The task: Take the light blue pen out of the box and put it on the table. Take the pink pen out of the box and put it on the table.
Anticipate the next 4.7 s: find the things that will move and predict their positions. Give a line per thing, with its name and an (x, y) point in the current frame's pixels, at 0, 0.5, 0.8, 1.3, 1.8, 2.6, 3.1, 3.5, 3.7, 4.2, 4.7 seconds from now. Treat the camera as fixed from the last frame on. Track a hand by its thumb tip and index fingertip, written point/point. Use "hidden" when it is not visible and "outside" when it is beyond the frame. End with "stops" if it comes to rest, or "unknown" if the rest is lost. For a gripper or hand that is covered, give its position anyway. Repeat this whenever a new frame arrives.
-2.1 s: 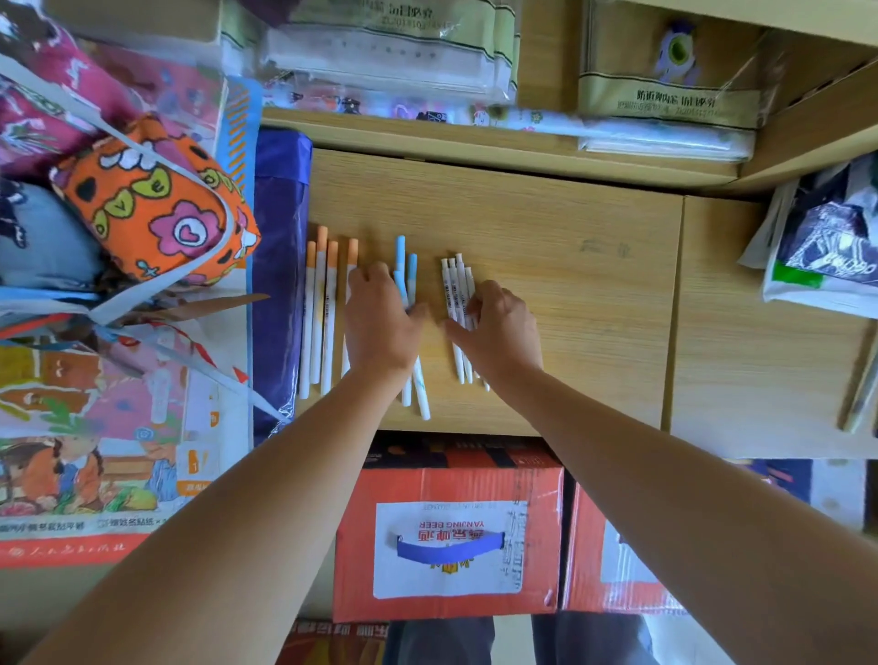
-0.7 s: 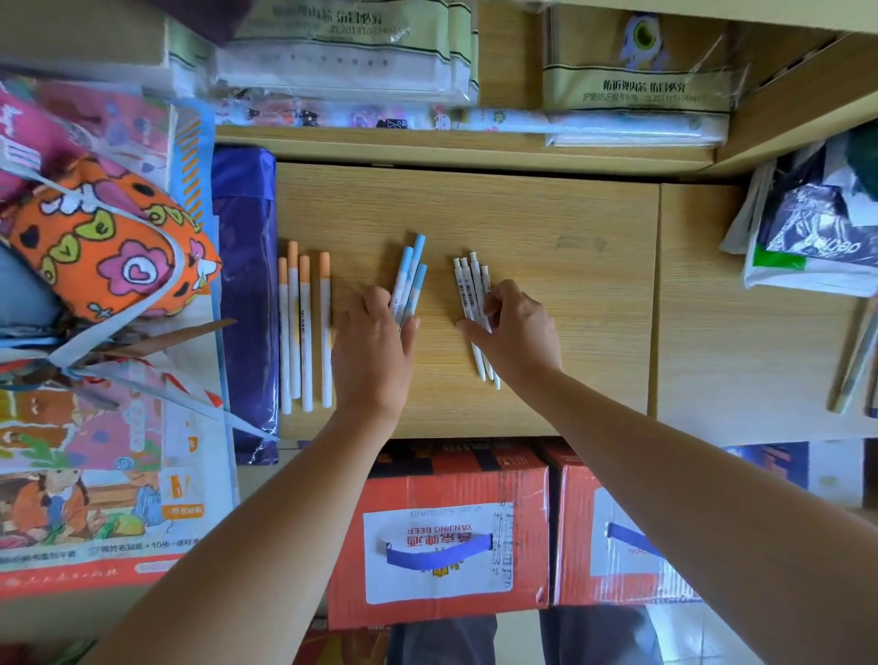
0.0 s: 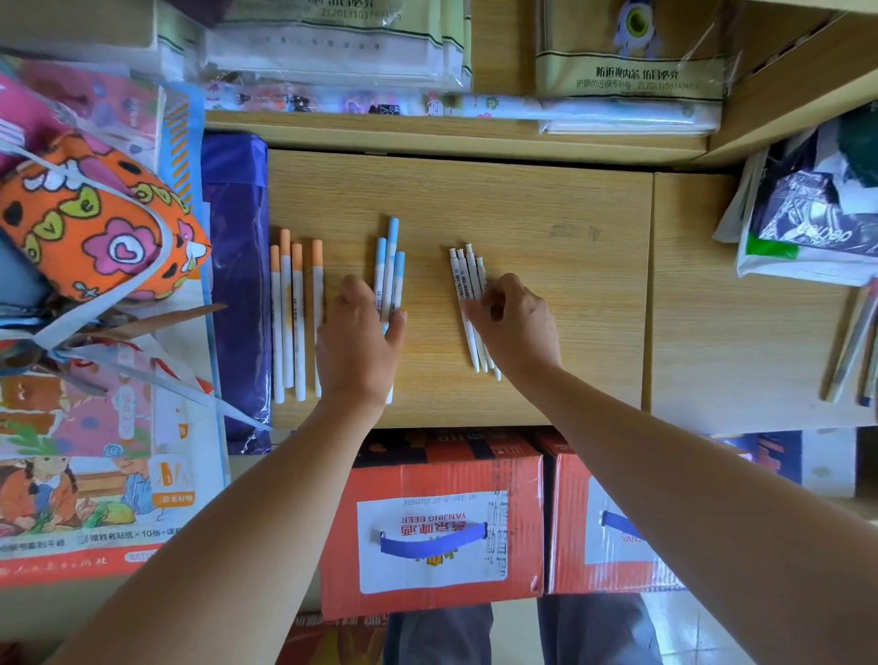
light blue capped pen: (395, 326) (396, 329) (397, 321) (420, 324) stops
pink capped white pen: (852, 340) (852, 340) (852, 340) (852, 340) (852, 340) (852, 340) (855, 326) (845, 319) (837, 322) (824, 331) (553, 342)
pink capped white pen: hidden hidden hidden hidden outside outside outside outside outside (852, 323) (570, 333)
blue patterned pen: hidden hidden outside outside outside outside outside (846, 353) (836, 342) stops
left hand: (395, 303)/(364, 298) (398, 314)/(372, 309) (427, 309)/(416, 305) (446, 320)/(442, 305) (462, 331)/(458, 318) (829, 391)/(822, 347) (868, 367)/(863, 342) (844, 356)/(852, 337) (841, 353)/(837, 332) (826, 373)/(820, 356) (496, 351)/(493, 337)
right hand: (470, 299)/(488, 302) (477, 315)/(488, 315) (489, 318)/(498, 308) (503, 320)/(503, 313) (546, 342)/(540, 336) outside outside outside outside (814, 339)/(810, 344) (550, 347)/(562, 361)

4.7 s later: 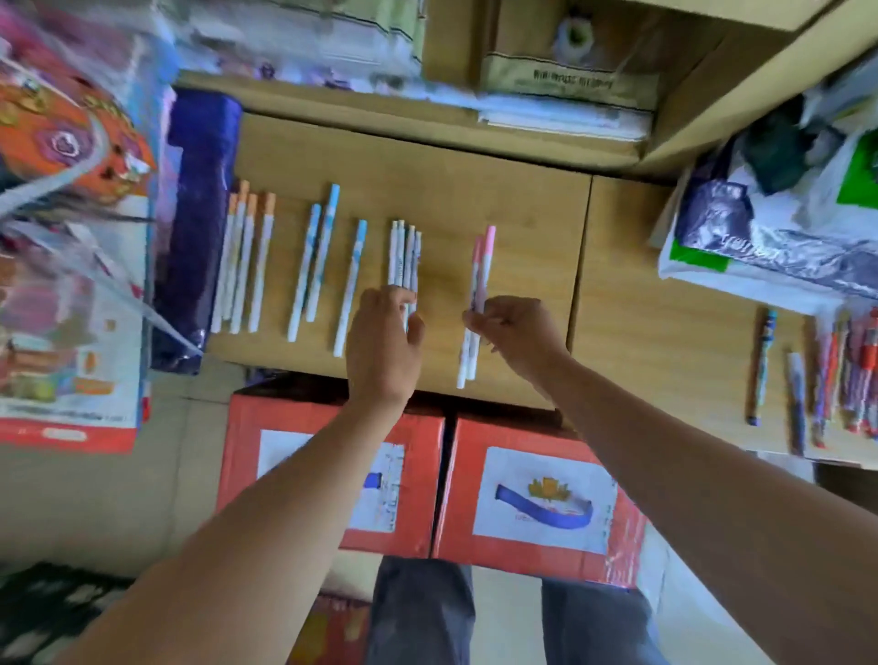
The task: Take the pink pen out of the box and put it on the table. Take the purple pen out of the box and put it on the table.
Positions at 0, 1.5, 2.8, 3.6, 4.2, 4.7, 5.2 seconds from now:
bunch of thin white pens: (403, 278) (479, 288) (478, 301) stops
pink capped white pen: (469, 311) (420, 294) (399, 290) stops
pink capped white pen: (481, 302) (428, 280) (414, 283) stops
dark blue pen with frosted cap: (797, 403) (797, 403) (797, 403) (797, 403) (797, 383) (830, 393) (852, 387)
left hand: (411, 309)/(412, 297) (438, 268)/(416, 287) (646, 370)/(656, 351) (764, 393)/(767, 364) (779, 375)/(773, 365) (858, 368)/(828, 393) (874, 366)/(855, 387)
right hand: (465, 315)/(479, 332) (461, 294)/(472, 288) (728, 360)/(732, 364) (839, 381)/(840, 384) (804, 400)/(814, 403) outside outside

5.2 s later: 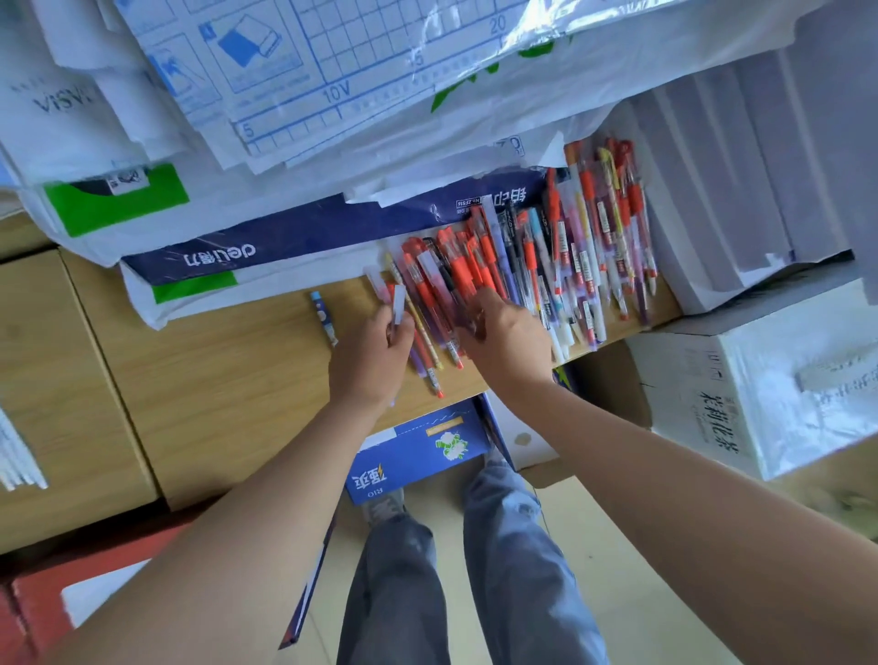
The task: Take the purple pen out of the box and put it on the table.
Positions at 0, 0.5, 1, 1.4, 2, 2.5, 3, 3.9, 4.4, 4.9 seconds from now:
dark blue pen with frosted cap: (395, 343) (369, 351) (339, 362) (337, 363) (399, 346) (457, 314) (440, 314) outside outside outside
dark blue pen with frosted cap: (502, 254) (502, 254) (502, 254) (502, 254) (502, 254) (502, 254) (446, 308) (19, 541) outside outside
pair of purple pens: (442, 291) (431, 300) (384, 313) (397, 305) (513, 263) (534, 255) (493, 275) (2, 499) outside outside
left hand: (408, 311)/(399, 341) (369, 315)/(359, 341) (339, 332)/(329, 359) (341, 324)/(332, 355) (404, 312)/(393, 341) (471, 269)/(446, 305) (421, 266)/(442, 288) outside outside outside
right hand: (464, 324)/(475, 314) (445, 332)/(453, 328) (390, 341)/(410, 331) (408, 339)/(405, 344) (502, 281)/(519, 298) (506, 286)/(528, 295) (485, 304)/(488, 318) (30, 510)/(35, 498) outside outside

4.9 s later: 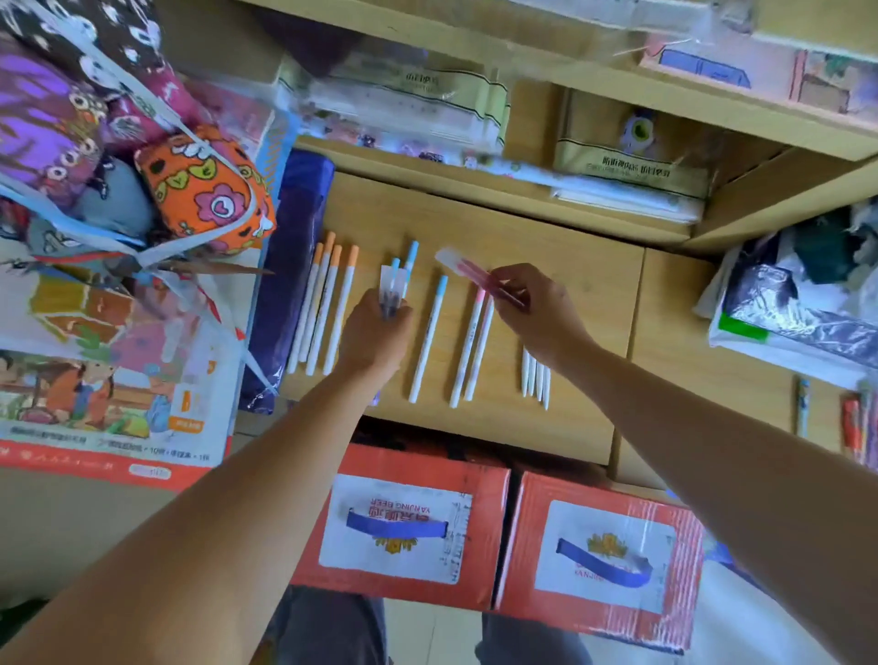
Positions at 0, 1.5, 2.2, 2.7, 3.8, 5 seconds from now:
dark blue pen with frosted cap: (383, 329) (354, 263) (522, 250) (533, 250) (551, 265) (551, 265)
dark blue pen with frosted cap: (392, 329) (363, 268) (522, 258) (529, 269) stops
pair of purple pens: (483, 278) (407, 222) (401, 221) (401, 225) (401, 225) hidden
left hand: (402, 301)/(399, 312) (363, 242)/(371, 251) (475, 268)/(469, 238) (469, 277)/(482, 227) (544, 296)/(549, 291) (771, 448)/(773, 425)
right hand: (500, 299)/(489, 277) (440, 228)/(431, 217) (542, 279)/(540, 267) (549, 270)/(549, 243) (606, 302)/(598, 295) outside

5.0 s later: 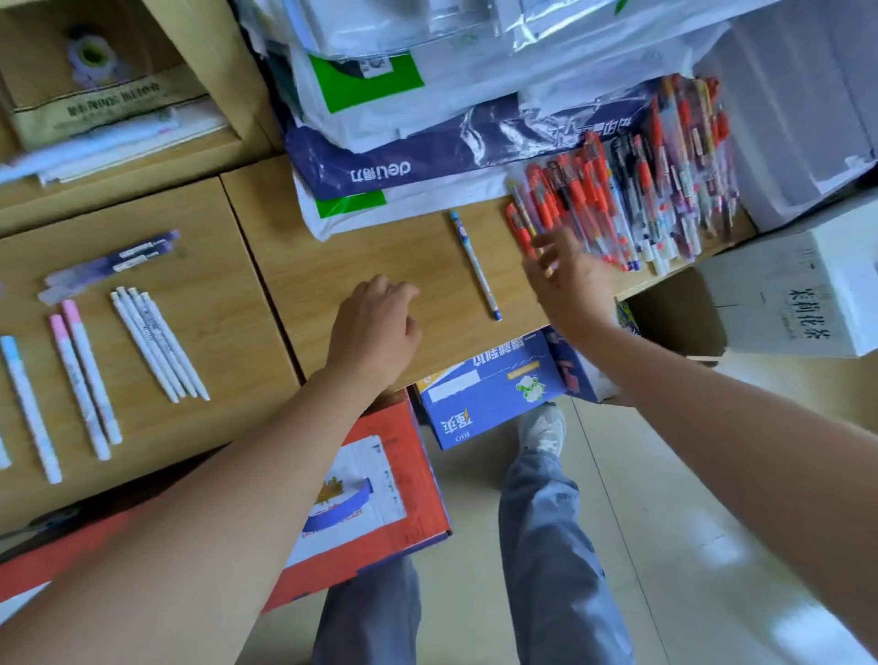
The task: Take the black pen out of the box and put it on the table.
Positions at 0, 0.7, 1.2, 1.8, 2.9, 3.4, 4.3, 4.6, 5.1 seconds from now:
purple pen with frosted cap: hidden (540, 235) (533, 223) (525, 218) (527, 222) (523, 226) (476, 265) (429, 287) (234, 355)
thin white pen: hidden hidden hidden hidden hidden hidden (548, 234) (513, 236) (290, 332)
left hand: (408, 311)/(414, 284) (537, 259)/(533, 230) (537, 210)/(516, 205) (535, 206)/(533, 230) (545, 218)/(542, 230) (542, 220)/(538, 227) (496, 246)/(495, 263) (446, 267)/(453, 281) (222, 357)/(238, 381)
right hand: (527, 258)/(534, 244) (579, 232)/(571, 224) (597, 225)/(588, 217) (613, 209)/(609, 196) (587, 228)/(586, 199) (590, 218)/(582, 223) (565, 255)/(564, 249) (519, 247)/(528, 258) (292, 347)/(294, 342)

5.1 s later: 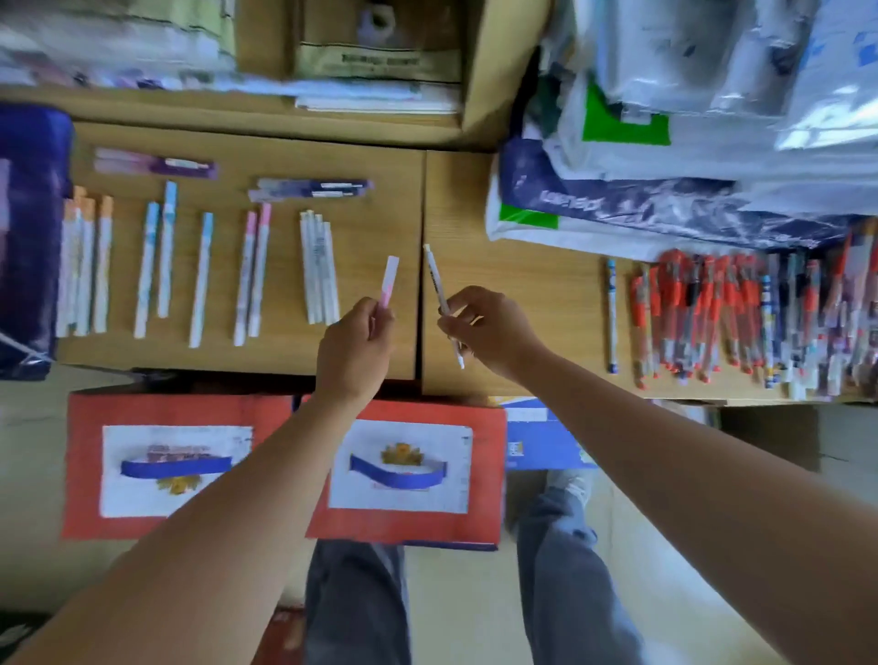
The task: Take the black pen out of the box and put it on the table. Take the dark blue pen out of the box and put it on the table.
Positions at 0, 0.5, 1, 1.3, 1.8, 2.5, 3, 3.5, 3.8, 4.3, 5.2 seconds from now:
purple pen with frosted cap: (383, 304) (286, 294) (279, 246) (236, 170) (195, 157) (194, 163) (194, 163) hidden hidden hidden hidden
thin white pen: (444, 306) (352, 281) stops
black gel pen: (700, 307) (700, 307) (700, 307) (700, 307) (700, 307) (700, 307) (700, 307) (700, 307) (700, 307) (711, 306) (750, 313)
left hand: (390, 303)/(389, 328) (257, 293)/(263, 313) (259, 244)/(254, 247) (150, 206)/(147, 187) (144, 201)/(119, 151) (247, 212)/(254, 225) (520, 329)/(533, 305) (628, 361)/(621, 317) (645, 352)/(646, 317) (685, 311)/(676, 311) (755, 302)/(725, 325)
right hand: (443, 319)/(447, 316) (353, 303)/(357, 289) (277, 284)/(281, 269) (237, 177)/(233, 172) (207, 152)/(188, 148) (337, 220)/(315, 210) (609, 318)/(596, 307) (726, 350)/(722, 339) (688, 340)/(698, 333) (694, 331)/(705, 337) (809, 315)/(809, 324)

